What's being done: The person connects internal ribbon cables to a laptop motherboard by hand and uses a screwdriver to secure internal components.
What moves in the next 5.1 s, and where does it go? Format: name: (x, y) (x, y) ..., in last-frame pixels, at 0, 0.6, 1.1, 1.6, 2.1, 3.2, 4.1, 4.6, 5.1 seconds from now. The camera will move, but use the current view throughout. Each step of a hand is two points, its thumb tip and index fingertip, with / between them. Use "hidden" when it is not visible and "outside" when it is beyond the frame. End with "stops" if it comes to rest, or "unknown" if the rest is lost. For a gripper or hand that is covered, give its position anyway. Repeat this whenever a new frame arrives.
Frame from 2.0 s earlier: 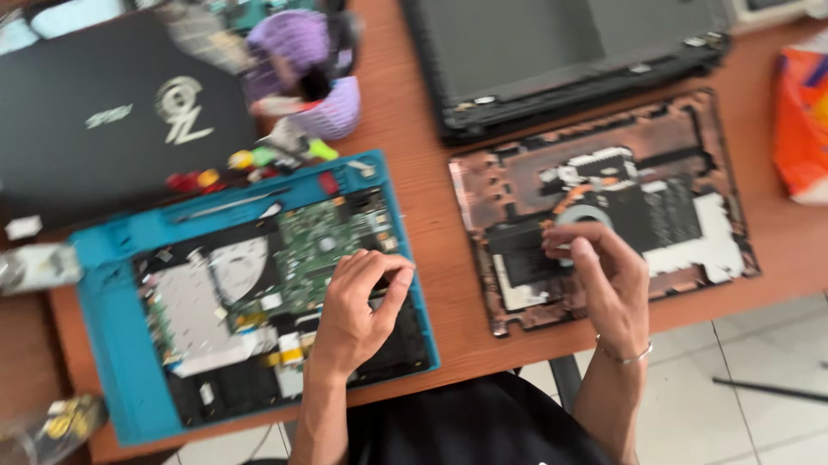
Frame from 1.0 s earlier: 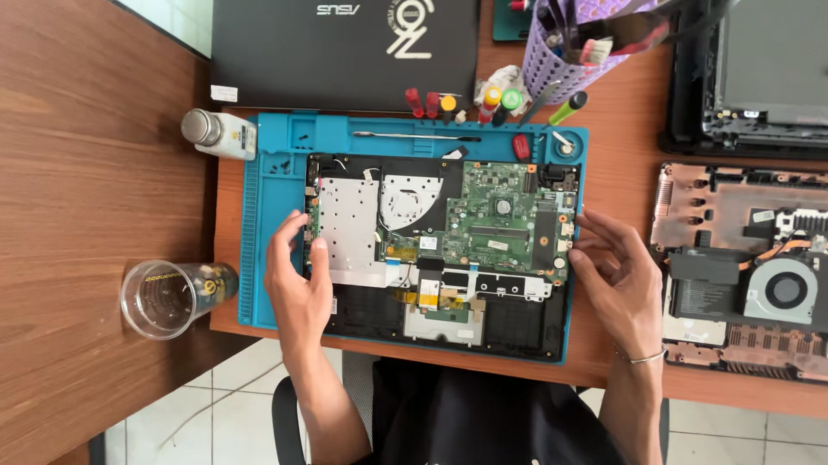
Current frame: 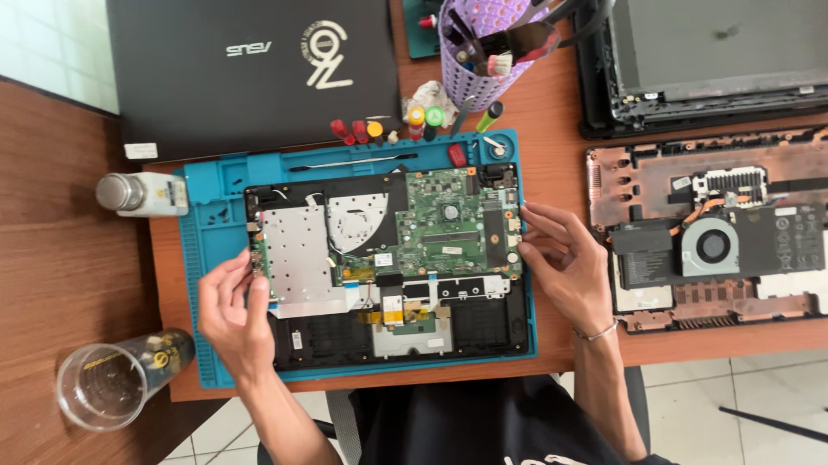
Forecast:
left hand: (263, 278)/(241, 262) (253, 282)/(235, 264) (251, 281)/(235, 265) (243, 288)/(232, 275) (247, 276)/(233, 264) (251, 275)/(237, 263) (355, 279)/(353, 272) (412, 271)/(413, 261) (413, 271)/(427, 258)
right hand: (521, 247)/(529, 206) (519, 243)/(526, 206) (516, 246)/(523, 209) (516, 253)/(524, 218) (510, 246)/(517, 213) (513, 239)/(514, 214) (450, 280)/(446, 256) (432, 277)/(428, 262) (446, 275)/(444, 262)

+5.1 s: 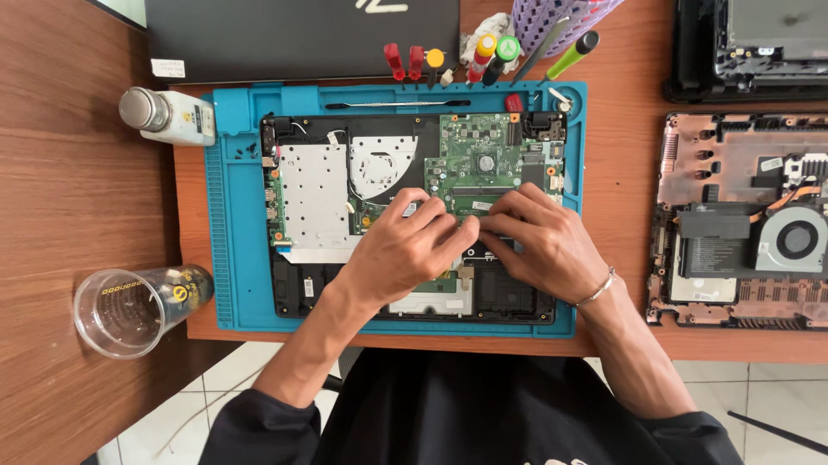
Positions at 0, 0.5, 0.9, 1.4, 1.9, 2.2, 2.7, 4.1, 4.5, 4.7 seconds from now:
left hand: (450, 231)/(469, 217) (464, 235)/(477, 228) (472, 235)/(480, 232) (456, 226)/(473, 214) (429, 251)/(436, 238) (434, 261)/(445, 241) (436, 269)/(445, 245) (435, 271)/(440, 256) stops
right hand: (485, 239)/(486, 224) (491, 239)/(486, 224) (502, 239)/(486, 222) (493, 239)/(494, 222) (478, 253)/(471, 238) (476, 256)/(464, 243) (475, 257)/(462, 244) stops

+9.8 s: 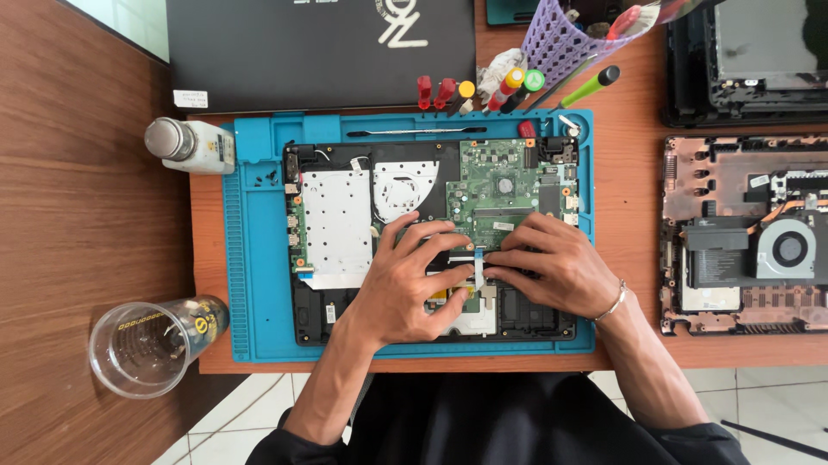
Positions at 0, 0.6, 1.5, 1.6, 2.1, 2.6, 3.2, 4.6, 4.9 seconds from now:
left hand: (463, 294)/(467, 279) (463, 294)/(467, 277) (447, 262)/(450, 251) (441, 258)/(446, 247) (429, 259)/(438, 252) (442, 262)/(443, 254) (421, 254)/(427, 241) (428, 262)/(431, 236) (433, 262)/(436, 241)
right hand: (491, 273)/(490, 257) (491, 276)/(489, 256) (490, 273)/(489, 253) (490, 273)/(487, 250) (489, 265)/(485, 247) (489, 262)/(486, 246) (487, 259)/(485, 242) (464, 284)/(447, 228) (463, 285)/(447, 229)

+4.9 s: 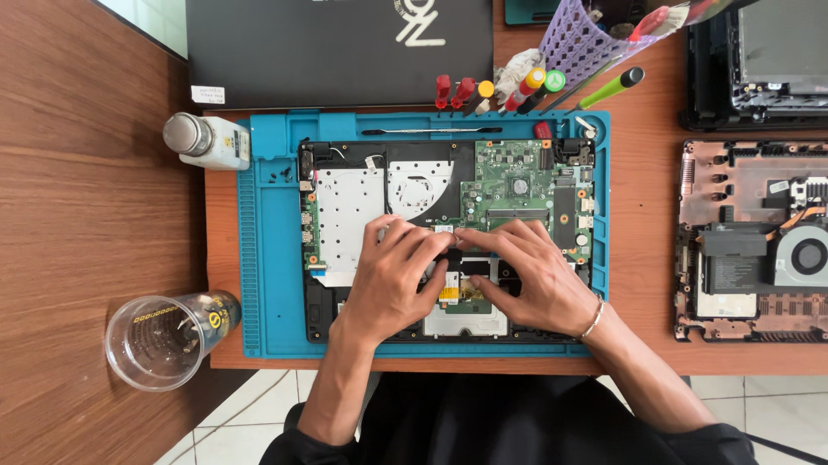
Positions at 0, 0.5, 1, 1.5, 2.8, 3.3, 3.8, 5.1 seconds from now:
right hand: (475, 284)/(460, 228) (480, 284)/(465, 224) (485, 280)/(475, 219) stops

